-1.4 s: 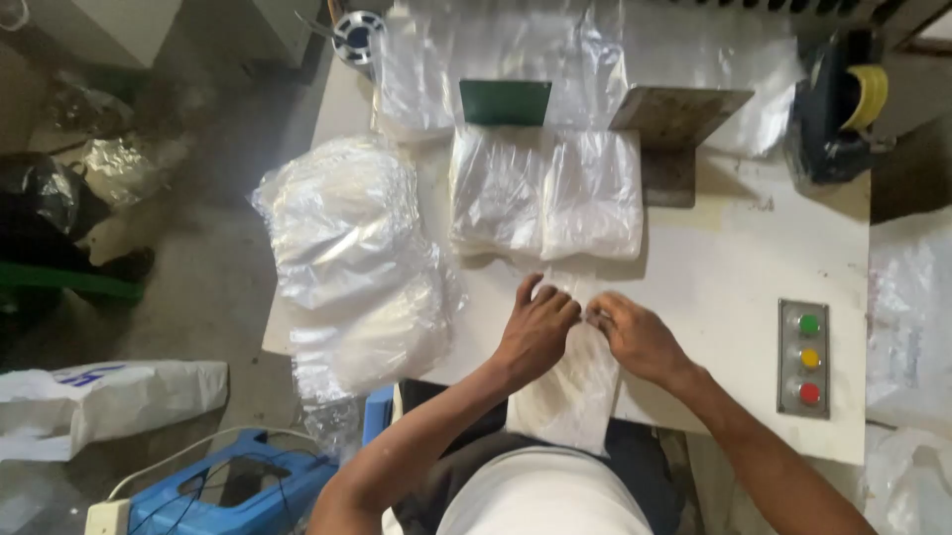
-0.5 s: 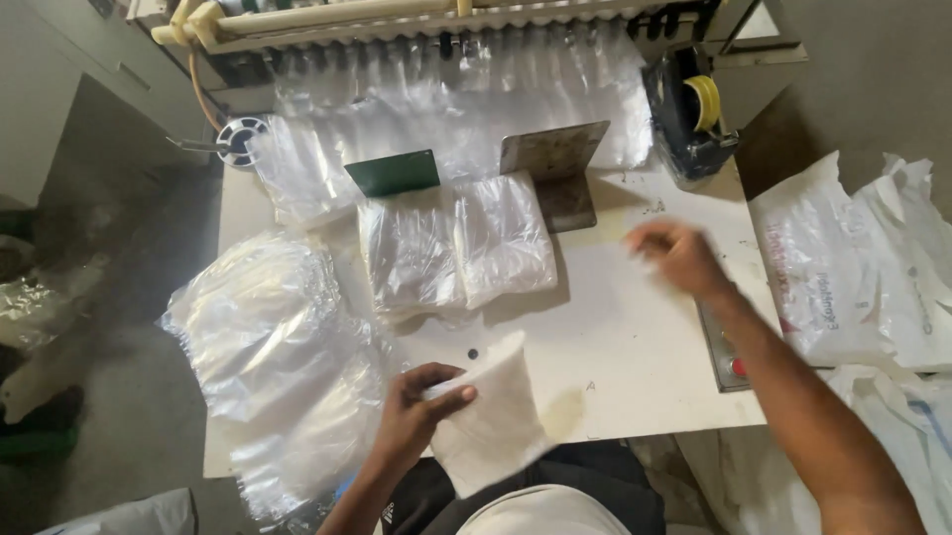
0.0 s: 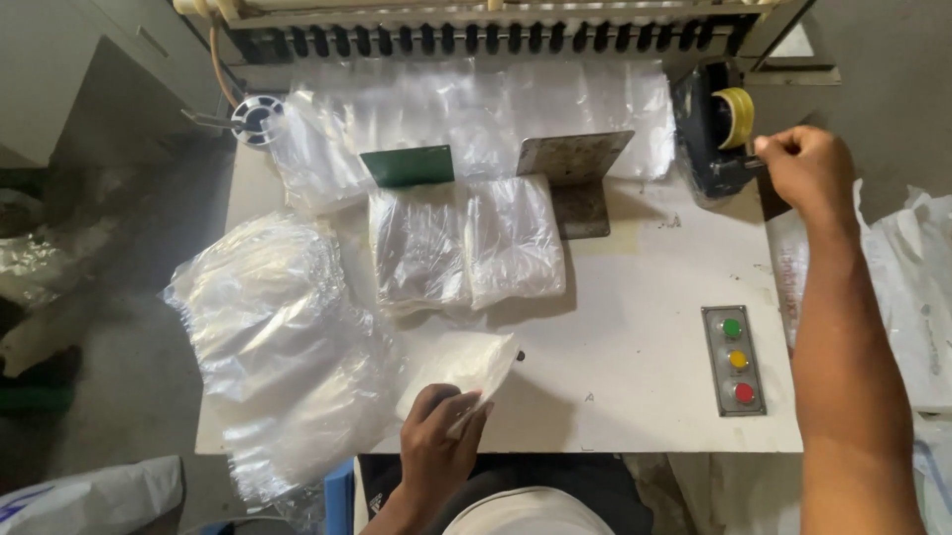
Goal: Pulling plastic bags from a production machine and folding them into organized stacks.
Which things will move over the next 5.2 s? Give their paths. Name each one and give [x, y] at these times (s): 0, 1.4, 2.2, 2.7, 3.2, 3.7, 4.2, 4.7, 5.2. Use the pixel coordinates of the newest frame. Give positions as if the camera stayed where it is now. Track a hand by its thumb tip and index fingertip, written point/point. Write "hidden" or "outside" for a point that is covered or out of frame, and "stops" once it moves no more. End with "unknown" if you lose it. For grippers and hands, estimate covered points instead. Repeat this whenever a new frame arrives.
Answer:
wrapped pack of folded plastic bags: [458, 372] [442, 241] [427, 251] stops
bundle of clear plastic bags: [379, 126] [379, 126] [379, 126] [379, 126] [379, 126] [389, 121] [230, 118] [491, 414] [529, 413]
bundle of clear plastic bags: [588, 104] [588, 104] [588, 104] [588, 104] [588, 104] [573, 112] [681, 173] [662, 260] [662, 260]
left hand: [484, 407]/[475, 395] [434, 262]/[414, 215] [459, 259]/[428, 219] [328, 205]/[321, 238] [279, 135]/[324, 175] [354, 117]/[339, 154] [262, 180]/[234, 195] [459, 380]/[461, 359] [491, 424]/[496, 417]
right hand: [760, 141]/[766, 153] [474, 273]/[481, 211] [493, 256]/[499, 224] [612, 288]/[610, 278] [606, 282]/[614, 270] [592, 125]/[637, 111] [694, 207]/[711, 190] [553, 374]/[528, 363] [577, 445]/[584, 429]

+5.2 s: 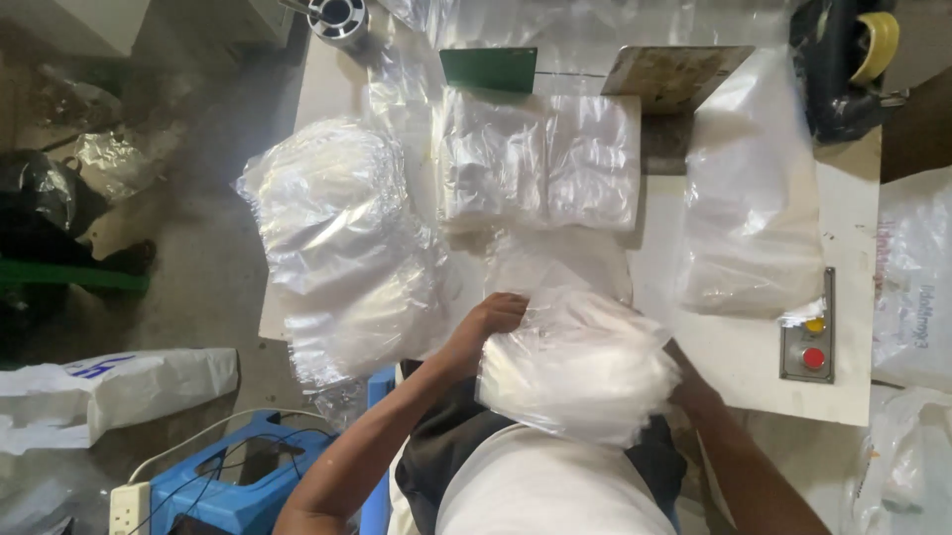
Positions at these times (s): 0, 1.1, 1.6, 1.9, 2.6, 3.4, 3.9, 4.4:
bundle of clear plastic bags: [573, 349] [567, 335] [589, 353] [672, 332] [626, 358] [615, 346] [608, 336] [613, 300]
single clear plastic bag: hidden hidden [347, 279] [545, 303] [552, 289] [530, 319] [544, 327] [594, 285]
left hand: [542, 346]/[547, 341] [557, 331]/[547, 310] [340, 307]/[338, 316] [505, 308]/[516, 322] [530, 272]/[526, 272] [512, 318]/[513, 319] [538, 327]/[540, 321] [562, 339]/[571, 342]
right hand: [613, 390]/[622, 377] [556, 368]/[568, 322] [602, 378]/[591, 343] [646, 406]/[640, 357] [642, 402]/[622, 360] [652, 375]/[640, 328] [639, 361]/[637, 331] [612, 328]/[631, 293]

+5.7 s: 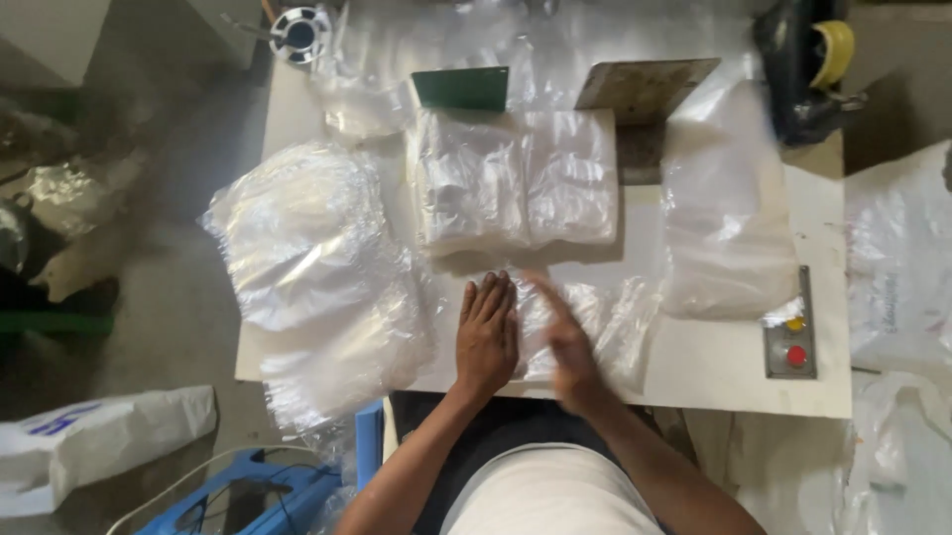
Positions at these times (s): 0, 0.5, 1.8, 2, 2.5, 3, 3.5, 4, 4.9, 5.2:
bundle of clear plastic bags: [726, 208] [726, 208] [581, 493] [570, 496] [540, 425] [542, 339] [548, 332] [556, 338] [615, 353] [792, 339]
single clear plastic bag: hidden hidden hidden hidden hidden hidden hidden hidden [361, 300] [562, 323]
left hand: [513, 312]/[517, 284] [493, 334]/[484, 299] [538, 462]/[566, 473] [515, 457]/[508, 460] [470, 361]/[552, 392] [496, 351]/[464, 311] [529, 331]/[521, 290] [531, 335]/[488, 286] [445, 327]/[443, 327] [535, 308]/[579, 307]
right hand: [553, 341]/[536, 274] [694, 277]/[652, 267] [660, 505]/[552, 438] [584, 462]/[523, 470] [569, 427]/[558, 407] [565, 360]/[582, 334] [520, 317]/[531, 279] [546, 353]/[552, 330] [627, 358]/[606, 330] [799, 364]/[830, 355]

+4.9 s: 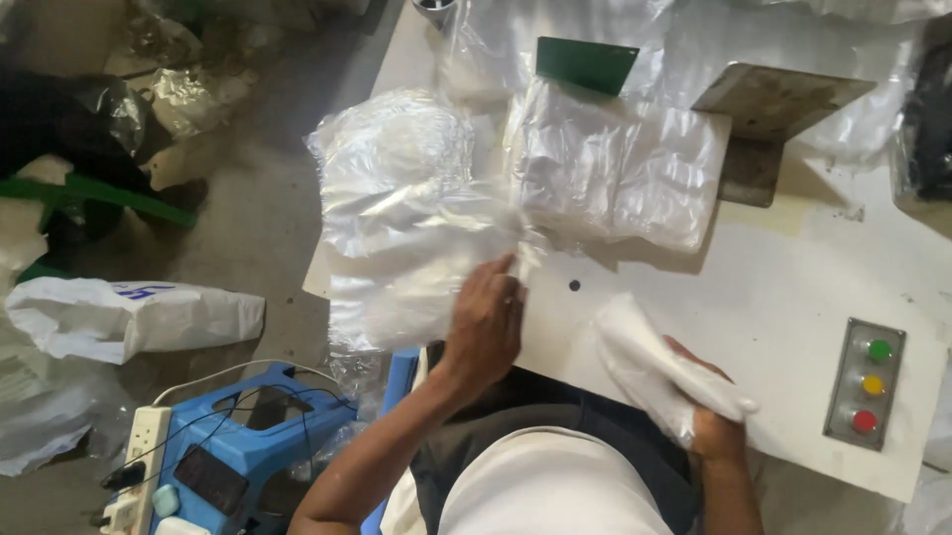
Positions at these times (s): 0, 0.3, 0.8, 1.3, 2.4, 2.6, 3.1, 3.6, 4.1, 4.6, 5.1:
bundle of clear plastic bags: [666, 369] [874, 405] [676, 373] [651, 375] [606, 393] [616, 398] [685, 377] [675, 342] [665, 292] [637, 343] [634, 327]
single clear plastic bag: [446, 245] [629, 321] [669, 323] [668, 319] [623, 331] [625, 330] [602, 329] [630, 300] [661, 283] [653, 344] [640, 328]
left hand: [519, 291]/[516, 291] [606, 299]/[650, 311] [566, 304]/[567, 306] [553, 354]/[565, 340] [572, 327]/[584, 327] [588, 348]/[584, 345] [581, 304]/[566, 330] [601, 343]/[607, 343] [704, 447]/[707, 441] [622, 403]/[630, 358] [609, 340]/[620, 299]
right hand: [684, 375]/[667, 342] [877, 431]/[917, 431] [681, 416]/[690, 363] [681, 397]/[680, 369] [653, 423]/[618, 375] [661, 433]/[622, 385] [684, 427]/[674, 374] [685, 349]/[688, 337] [664, 356]/[660, 345] [789, 324]/[813, 304] [638, 317]/[682, 279]

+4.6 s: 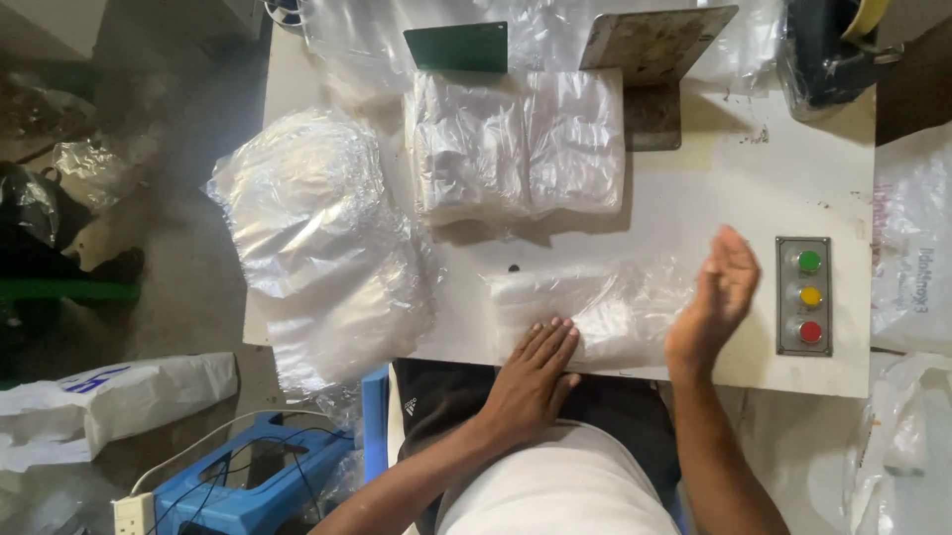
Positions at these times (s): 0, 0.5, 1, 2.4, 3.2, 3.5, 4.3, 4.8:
bundle of clear plastic bags: [580, 315] [578, 298] [563, 349] [497, 276] [546, 286] [626, 206] [554, 141] [567, 136]
single clear plastic bag: [595, 312] [584, 298] [562, 342] [498, 275] [546, 286] [626, 206] hidden hidden
left hand: [579, 377]/[578, 331] [557, 317]/[557, 274] [573, 306]/[570, 279] [522, 315]/[522, 302] [575, 314]/[571, 314] [560, 324]/[541, 284] [442, 127]/[424, 146] [301, 35]/[348, 67]
right hand: [710, 264]/[728, 238] [579, 288]/[613, 240] [592, 284]/[592, 277] outside/[914, 12] [573, 303]/[570, 322] [636, 206]/[641, 191] [519, 126]/[537, 100] [754, 29]/[778, 86]

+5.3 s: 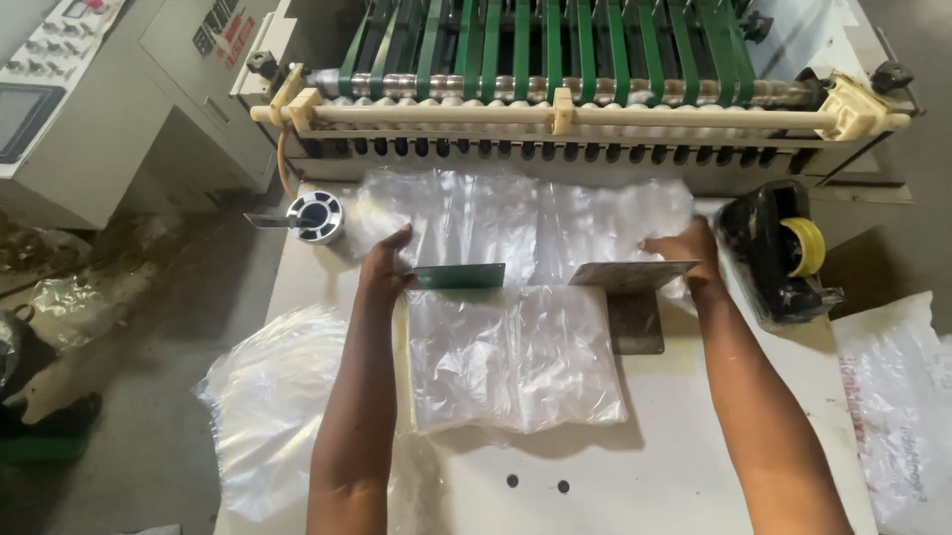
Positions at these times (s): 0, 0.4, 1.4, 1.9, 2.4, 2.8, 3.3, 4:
bundle of clear plastic bags: [446, 223] [300, 235] outside outside outside outside outside outside
bundle of clear plastic bags: [617, 223] [724, 264] [731, 391] stops
single clear plastic bag: hidden hidden hidden hidden hidden [330, 509] outside [554, 532]
left hand: [383, 215]/[391, 228] [340, 251]/[307, 259] outside [514, 523]/[508, 516] outside/[514, 530] [354, 515]/[340, 527] outside outside/[484, 519]
right hand: [629, 249]/[662, 231] [745, 290]/[758, 271] [617, 526]/[631, 487] outside outside outside outside/[626, 531] outside

